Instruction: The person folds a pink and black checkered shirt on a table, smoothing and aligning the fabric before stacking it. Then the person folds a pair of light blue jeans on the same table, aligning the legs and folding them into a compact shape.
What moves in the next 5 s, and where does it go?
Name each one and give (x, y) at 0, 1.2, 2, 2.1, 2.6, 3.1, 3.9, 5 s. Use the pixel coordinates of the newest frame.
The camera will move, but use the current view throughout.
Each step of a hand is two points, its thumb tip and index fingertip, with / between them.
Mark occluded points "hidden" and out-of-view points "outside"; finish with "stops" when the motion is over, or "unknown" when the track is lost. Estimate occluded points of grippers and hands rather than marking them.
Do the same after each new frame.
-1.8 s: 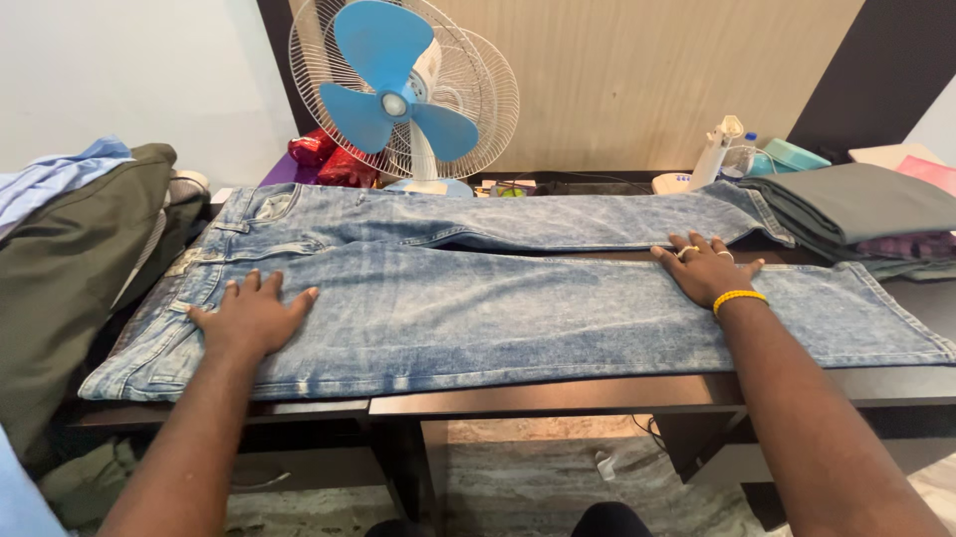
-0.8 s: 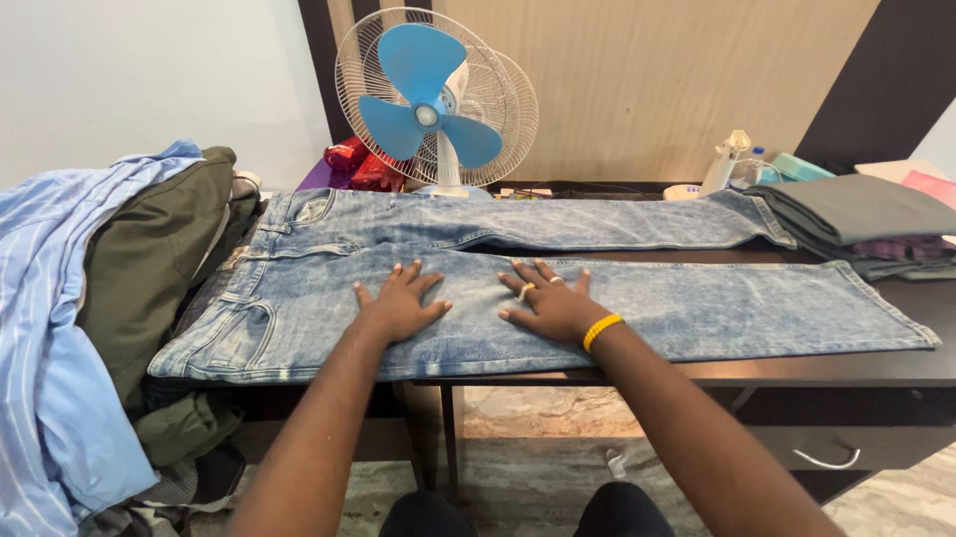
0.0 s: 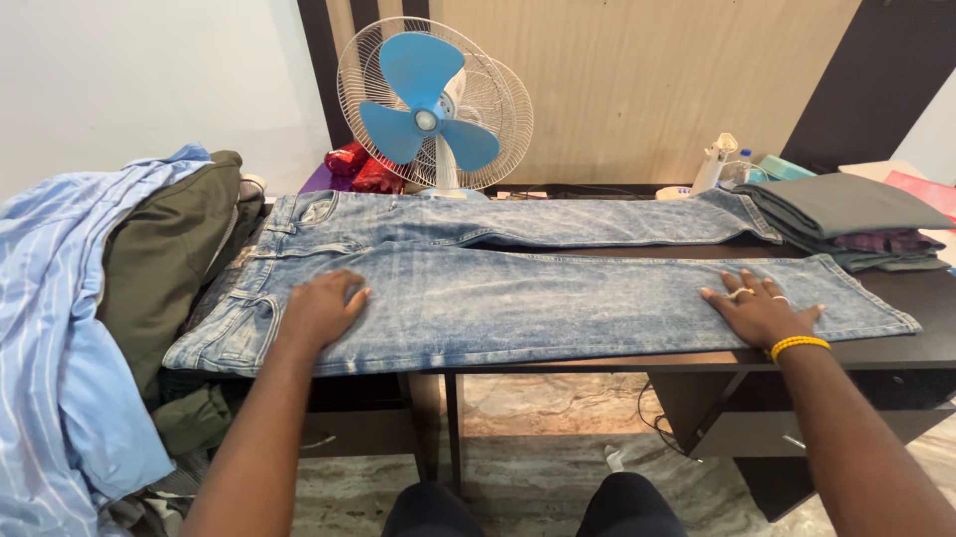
light blue jeans: (485, 280) (486, 279) (484, 281) (485, 283) (486, 289) (495, 287) (497, 296) (496, 299)
left hand: (366, 292)/(358, 281) (408, 283)/(394, 254) (380, 267)/(362, 242) (379, 271)/(360, 247) (368, 283)/(350, 256) (352, 264)/(339, 261) (345, 254)/(325, 250) (351, 266)/(369, 257)
right hand: (704, 296)/(726, 274) (587, 265)/(607, 238) (628, 263)/(640, 237) (627, 262)/(640, 237) (632, 270)/(640, 250) (680, 254)/(696, 251) (707, 238)/(740, 246) (597, 268)/(597, 239)

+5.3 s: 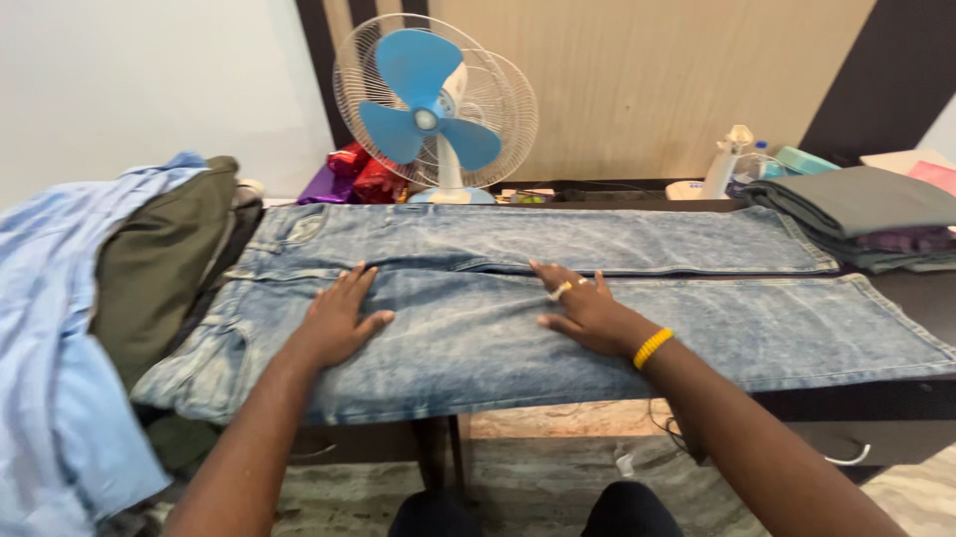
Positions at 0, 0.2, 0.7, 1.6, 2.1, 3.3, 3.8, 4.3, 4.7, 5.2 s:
light blue jeans: (493, 298) (497, 293) (485, 302) (482, 281) (474, 300) (474, 273) (475, 282) (488, 272) (483, 267) (475, 265)
left hand: (390, 317)/(371, 269) (376, 376)/(366, 315) (235, 392)/(284, 346) (182, 333)/(166, 323) (194, 359)/(191, 348) (327, 263)/(298, 235) (357, 262)/(328, 237) (341, 255)/(320, 229) (327, 239)/(320, 231) (656, 261)/(628, 247)
right hand: (537, 323)/(533, 262) (539, 409)/(505, 325) (542, 368)/(514, 347) (787, 282)/(755, 254) (784, 289)/(776, 284) (736, 216)/(744, 193) (788, 233)/(800, 238) (764, 241)/(780, 221) (759, 274)/(737, 255) (770, 253)/(745, 230)

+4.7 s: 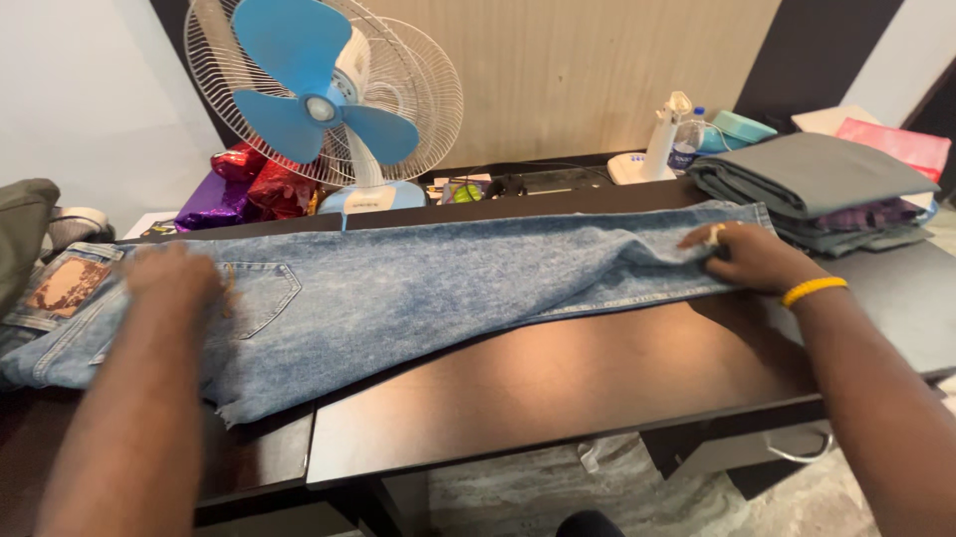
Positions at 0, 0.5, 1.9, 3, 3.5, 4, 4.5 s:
left hand: (211, 276)/(203, 266) (601, 264)/(569, 247) (596, 286)/(590, 271) (588, 270)/(562, 225) (529, 249)/(489, 223) (542, 259)/(513, 227) (335, 270)/(314, 243)
right hand: (708, 265)/(684, 246) (718, 242)/(691, 219) (772, 228)/(763, 207) (619, 269)/(622, 208) (700, 230)/(731, 212) (636, 264)/(642, 225) (644, 253)/(652, 227)

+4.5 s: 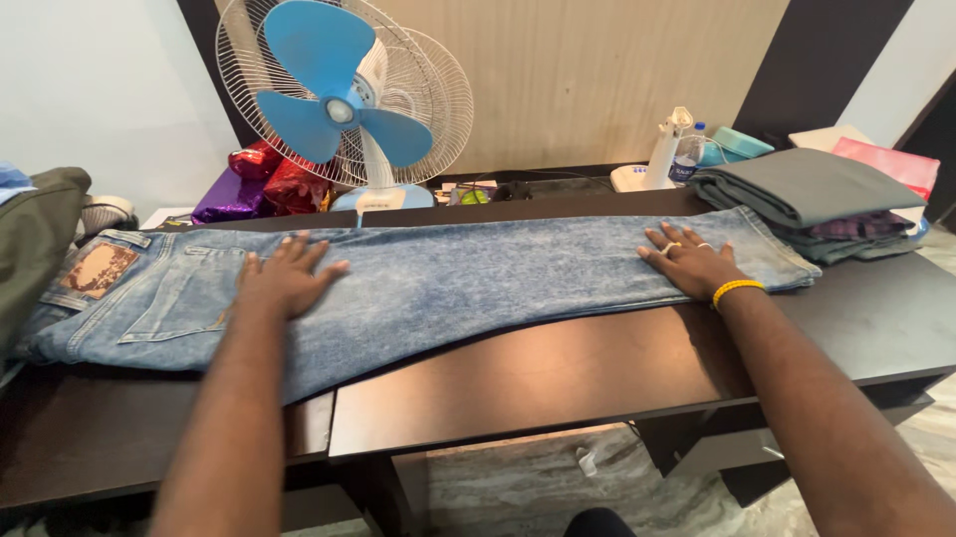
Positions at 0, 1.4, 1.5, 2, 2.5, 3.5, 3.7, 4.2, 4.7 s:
light blue jeans: (418, 283) (435, 299) (431, 298) (450, 296) (450, 297) (425, 297) (423, 302) (429, 317) (428, 314)
left hand: (345, 263)/(325, 237) (251, 280)/(232, 250) (258, 280)/(231, 248) (246, 286)/(213, 253) (39, 243)/(92, 238) (208, 299)/(200, 277) (216, 310)/(196, 288) (228, 325)/(199, 288) (215, 331)/(186, 292)
right hand: (644, 257)/(651, 233) (601, 239)/(631, 216) (590, 242)/(595, 230) (277, 333)/(293, 279) (276, 291)/(302, 252) (540, 249)/(560, 222) (583, 244)/(604, 221) (623, 271)/(646, 244) (755, 280)/(791, 254)

